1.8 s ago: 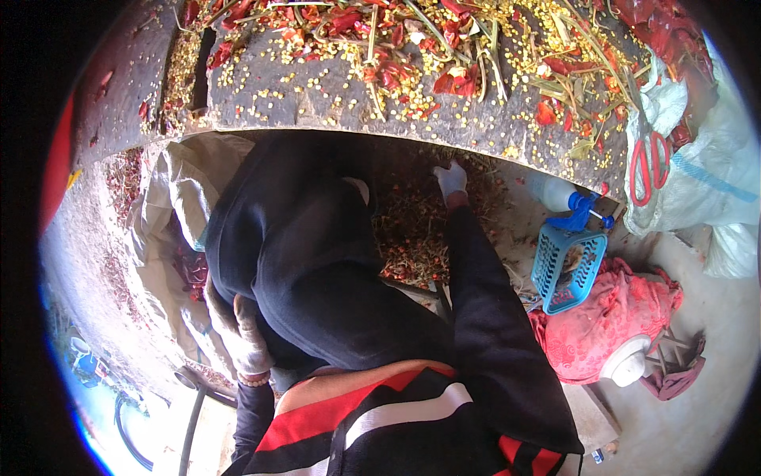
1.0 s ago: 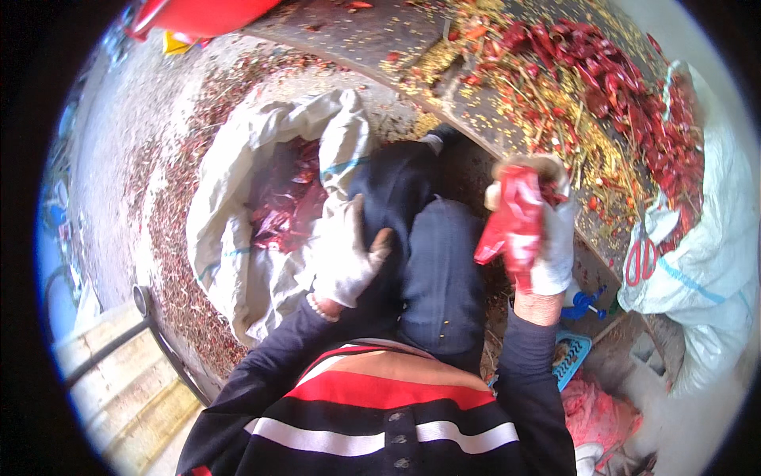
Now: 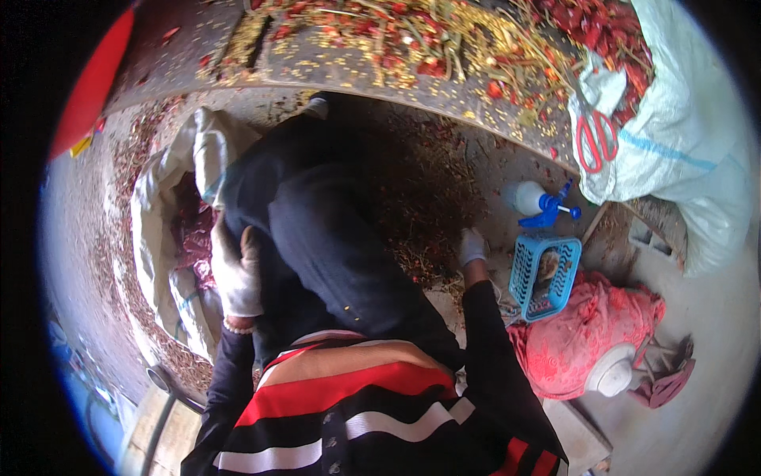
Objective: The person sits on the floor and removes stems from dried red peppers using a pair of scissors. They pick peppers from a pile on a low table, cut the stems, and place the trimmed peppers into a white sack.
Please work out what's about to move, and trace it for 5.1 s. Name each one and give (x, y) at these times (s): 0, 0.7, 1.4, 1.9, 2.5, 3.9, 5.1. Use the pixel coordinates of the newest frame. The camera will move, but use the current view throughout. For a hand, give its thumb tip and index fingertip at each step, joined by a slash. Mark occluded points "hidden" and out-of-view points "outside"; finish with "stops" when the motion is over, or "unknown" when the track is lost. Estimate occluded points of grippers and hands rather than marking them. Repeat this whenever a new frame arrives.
small dried red pepper: hidden hidden hidden hidden hidden (467, 213) (499, 214)
left hand: (250, 230)/(224, 208) (235, 233)/(214, 214) (229, 246)/(210, 229) (233, 239)/(213, 225) (236, 231)/(220, 210) (238, 229)/(218, 212) (272, 225)/(245, 195)
right hand: (455, 225)/(452, 220) (428, 240)/(428, 238) (393, 241)/(391, 237) (427, 217)/(428, 207) (437, 228)/(440, 225) (465, 212)/(463, 209) (484, 214)/(479, 207)

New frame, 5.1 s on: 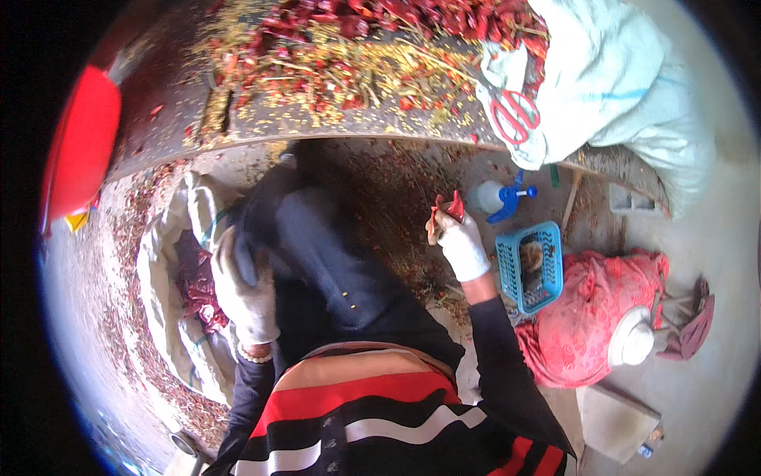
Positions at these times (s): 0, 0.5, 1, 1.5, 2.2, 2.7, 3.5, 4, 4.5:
small dried red pepper: (449, 209) (314, 268) (285, 295) (271, 323) hidden hidden hidden hidden hidden
dried red pepper: hidden hidden hidden hidden hidden hidden (346, 26) (381, 42) (295, 140)
left hand: (256, 253)/(231, 229) (294, 264)/(311, 246) (283, 296)/(302, 263) (241, 307)/(253, 290) (171, 332)/(170, 325) (176, 251)/(175, 212) (334, 149)/(335, 133) (321, 139)/(332, 128) (301, 136)/(298, 117)
right hand: (436, 213)/(431, 209) (316, 294)/(310, 272) (292, 330)/(286, 289) (299, 366)/(280, 318) (380, 359)/(344, 323) (378, 132)/(365, 120) (350, 22)/(354, 18) (402, 52)/(403, 47) (351, 156)/(354, 142)

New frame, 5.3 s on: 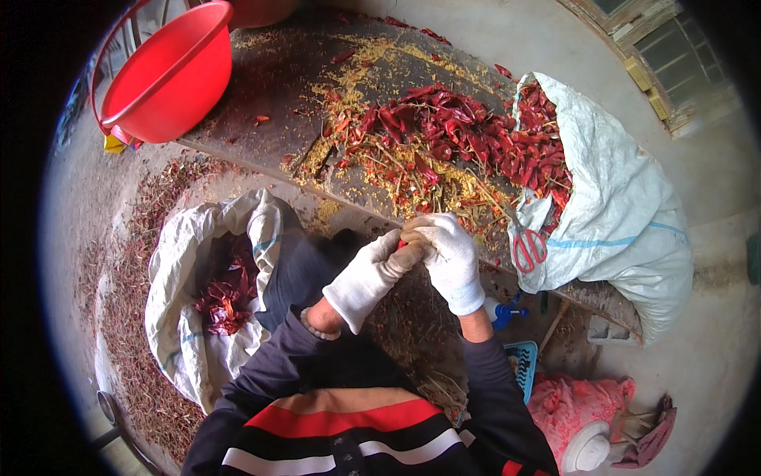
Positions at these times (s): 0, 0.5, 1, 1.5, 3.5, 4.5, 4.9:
dried red pepper: (403, 245) (410, 259) (411, 258) (399, 255) (409, 236) (411, 259) (431, 307)
left hand: (421, 258)/(421, 241) (420, 273)/(405, 266) (421, 272)/(414, 261) (407, 271)/(401, 262) (419, 249)/(406, 220) (422, 276)/(411, 270) (427, 310)/(426, 302)
right hand: (412, 240)/(410, 234) (424, 242)/(418, 245) (428, 259)/(416, 247) (415, 249)/(419, 247) (433, 239)/(433, 231) (427, 254)/(426, 250) (483, 232)/(471, 229)

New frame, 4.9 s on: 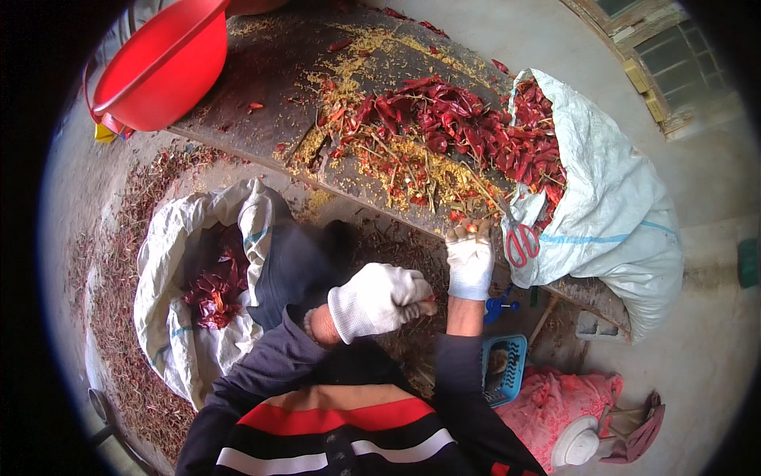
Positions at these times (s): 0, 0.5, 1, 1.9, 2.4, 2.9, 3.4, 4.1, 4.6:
dried red pepper: (426, 300) (382, 237) (375, 228) hidden hidden hidden hidden hidden hidden
long dried red pepper: hidden (446, 145) (448, 143) (400, 241) (397, 247) (394, 258) (401, 258) (391, 241) (393, 239)
left hand: (422, 303)/(421, 295) (406, 238)/(411, 234) (391, 224)/(397, 210) (414, 261)/(403, 213) (416, 265)/(409, 249) (411, 271)/(400, 257) (401, 269)/(395, 259) (405, 251)/(401, 238) (409, 252)/(411, 238)
right hand: (478, 225)/(466, 222) (442, 151)/(445, 146) (445, 152)/(454, 146) (417, 233)/(390, 230) (410, 247)/(408, 218) (407, 244)/(411, 245) (412, 243)/(413, 244) (434, 230)/(428, 229) (504, 237)/(511, 232)

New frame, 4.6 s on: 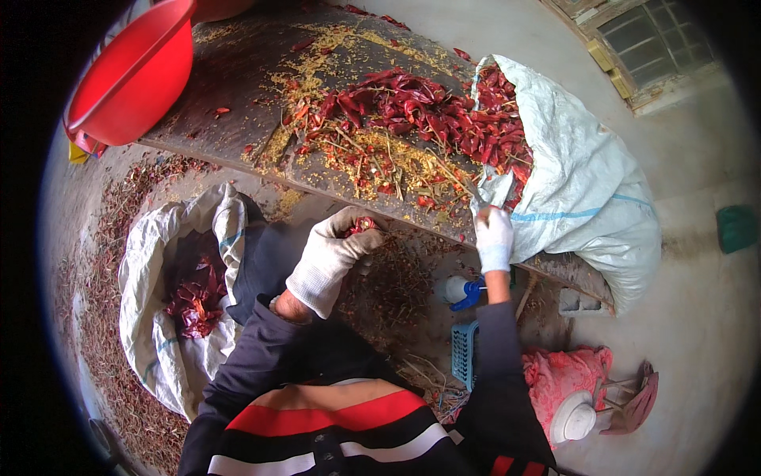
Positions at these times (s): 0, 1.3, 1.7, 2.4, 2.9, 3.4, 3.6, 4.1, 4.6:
red-handled scissors: (482, 208) (439, 245) (436, 244) (435, 242) (417, 241) (405, 271) (411, 279) (415, 268) (477, 211)
long dried red pepper: (361, 226) (362, 233) (362, 235) (362, 234) (352, 225) (354, 224) (360, 225) (360, 228) (342, 266)
left hand: (378, 238)/(379, 224) (379, 244)/(373, 238) (378, 250)/(373, 239) (371, 249)/(366, 231) (355, 236)/(351, 226) (356, 237)/(352, 225) (362, 239)/(357, 225) (368, 240)/(363, 221) (326, 208)/(344, 208)
right hand: (475, 219)/(481, 214) (443, 268)/(464, 237) (450, 264)/(464, 236) (455, 263)/(461, 233) (432, 263)/(442, 233) (393, 287)/(427, 278) (393, 296)/(422, 289) (445, 256)/(402, 283) (474, 220)/(488, 218)

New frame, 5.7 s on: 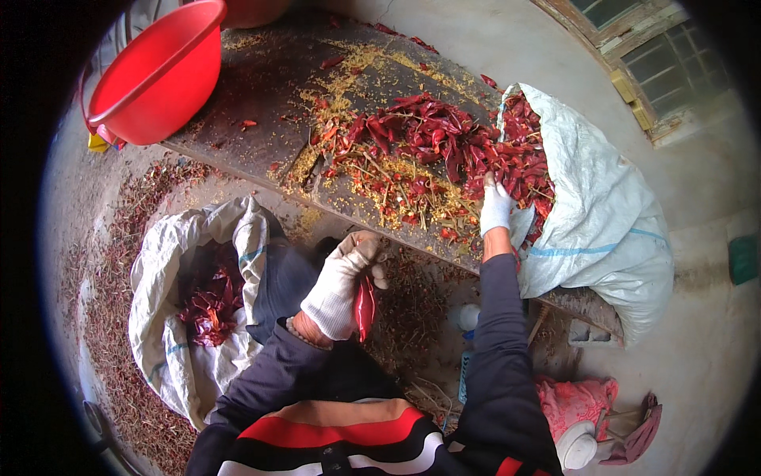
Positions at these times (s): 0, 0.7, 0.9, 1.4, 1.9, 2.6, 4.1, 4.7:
dried red pepper: (489, 180) (393, 264) (390, 268) (379, 272) (393, 284) (372, 277) hidden hidden
dried red pepper: hidden hidden hidden hidden hidden (447, 175) (377, 259) (384, 269)
left hand: (371, 242)/(371, 246) (413, 290)/(403, 243) (409, 290)/(399, 256) (405, 283)/(394, 272) (396, 289)/(391, 280) (383, 255)/(388, 258) (391, 263)/(388, 254) (391, 275)/(389, 263)
right hand: (486, 173)/(482, 177) (410, 258)/(386, 250) (393, 272)/(382, 262) (385, 276)/(390, 262) (430, 251)/(417, 260) (439, 193)/(441, 180) (412, 258)/(410, 245) (397, 263)/(404, 263)

